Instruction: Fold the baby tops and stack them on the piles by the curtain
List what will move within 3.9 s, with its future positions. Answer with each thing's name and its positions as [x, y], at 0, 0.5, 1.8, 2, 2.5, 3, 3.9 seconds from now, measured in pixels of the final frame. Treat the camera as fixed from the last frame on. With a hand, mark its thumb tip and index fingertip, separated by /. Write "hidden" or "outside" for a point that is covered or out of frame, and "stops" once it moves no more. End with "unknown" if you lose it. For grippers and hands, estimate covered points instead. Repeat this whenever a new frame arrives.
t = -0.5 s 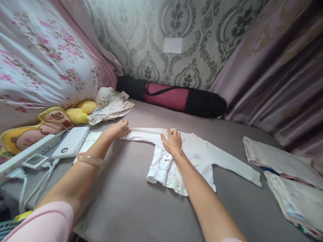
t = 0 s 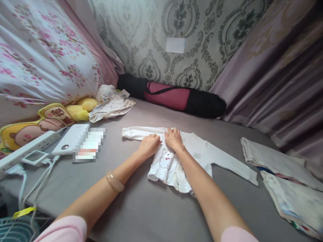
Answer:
left hand: [161, 142]/[158, 144] [160, 143]/[162, 140] [127, 129]/[123, 132] [128, 131]/[124, 135] [122, 131]/[125, 127] [132, 134]/[132, 131] [146, 137]/[145, 130]
right hand: [166, 132]/[167, 130] [165, 130]/[161, 129] [149, 130]/[149, 129] [144, 127]/[142, 127] [144, 127]/[141, 126] [134, 133]/[132, 127] [190, 141]/[184, 139]

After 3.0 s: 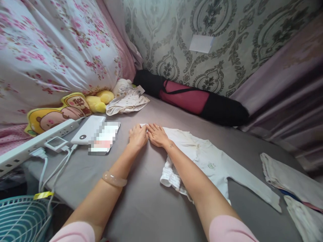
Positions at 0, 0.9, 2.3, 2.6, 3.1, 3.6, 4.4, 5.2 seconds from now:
white baby top with bear pocket: [195, 162] [192, 163] [198, 170] [197, 170] [201, 170] [200, 171] [202, 170] [197, 169]
left hand: [146, 133]/[146, 130] [159, 138]/[158, 130] [161, 175]/[162, 166] [156, 173]/[157, 168] [154, 176]/[158, 169] [191, 201]/[188, 196] [201, 220]/[195, 220] [163, 176]/[166, 172]
right hand: [147, 132]/[145, 126] [207, 149]/[201, 147] [240, 226]/[230, 204] [243, 230]/[231, 207] outside/[236, 233] [207, 211]/[200, 210] [206, 211]/[195, 202] [204, 174]/[202, 159]

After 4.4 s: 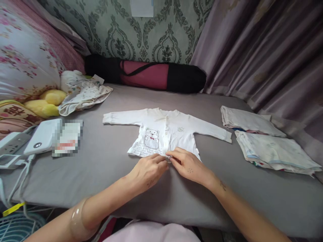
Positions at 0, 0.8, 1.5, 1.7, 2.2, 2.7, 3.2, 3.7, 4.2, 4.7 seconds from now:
left hand: [167, 167]/[166, 169] [135, 149]/[140, 146] [134, 148]/[135, 143] [133, 145]/[132, 148] [130, 147]/[127, 157] [129, 149]/[126, 159] [126, 148]/[125, 157] [130, 148]/[130, 149] [146, 165]/[153, 157] [145, 166]/[152, 156]
right hand: [172, 160]/[164, 158] [174, 137]/[172, 126] [177, 187]/[168, 166] [172, 166]/[164, 165] [143, 126]/[147, 118] [141, 129]/[147, 121] [128, 154]/[135, 140] [149, 156]/[147, 156] [165, 150]/[160, 150] [159, 151]/[162, 138]

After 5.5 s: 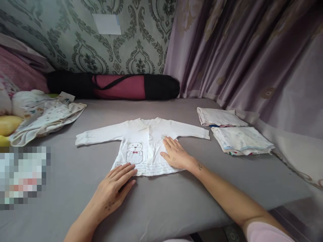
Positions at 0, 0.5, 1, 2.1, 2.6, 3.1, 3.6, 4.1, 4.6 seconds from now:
left hand: [133, 182]/[138, 170] [133, 181]/[138, 169] [129, 175]/[134, 163] [129, 175]/[133, 163] [128, 175]/[133, 164] [124, 173]/[129, 166] [125, 174]/[129, 167] [125, 175]/[129, 166] [122, 178]/[128, 165]
right hand: [162, 150]/[162, 142] [155, 123]/[158, 118] [159, 118]/[158, 118] [138, 119]/[137, 120] [135, 121]/[134, 118] [132, 121]/[134, 117] [147, 138]/[150, 129] [137, 153]/[142, 139] [169, 127]/[164, 127]

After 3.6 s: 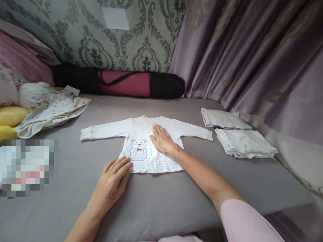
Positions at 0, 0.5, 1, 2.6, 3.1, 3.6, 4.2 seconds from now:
right hand: [151, 136]/[154, 127] [142, 151]/[147, 137] [175, 127]/[169, 127] [181, 107]/[182, 105] [168, 111]/[167, 109] [171, 116]/[168, 114] [152, 128]/[154, 121]

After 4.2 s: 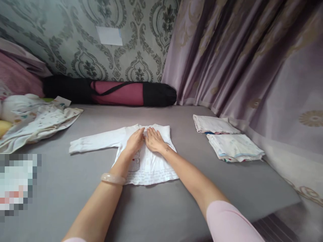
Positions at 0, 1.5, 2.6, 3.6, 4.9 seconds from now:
left hand: [142, 136]/[145, 129] [141, 133]/[143, 129] [87, 143]/[80, 144] [100, 111]/[100, 118] [129, 140]/[131, 126]
right hand: [145, 136]/[148, 129] [158, 129]/[162, 124] [135, 137]/[138, 128] [122, 137]/[123, 129] [156, 131]/[155, 128]

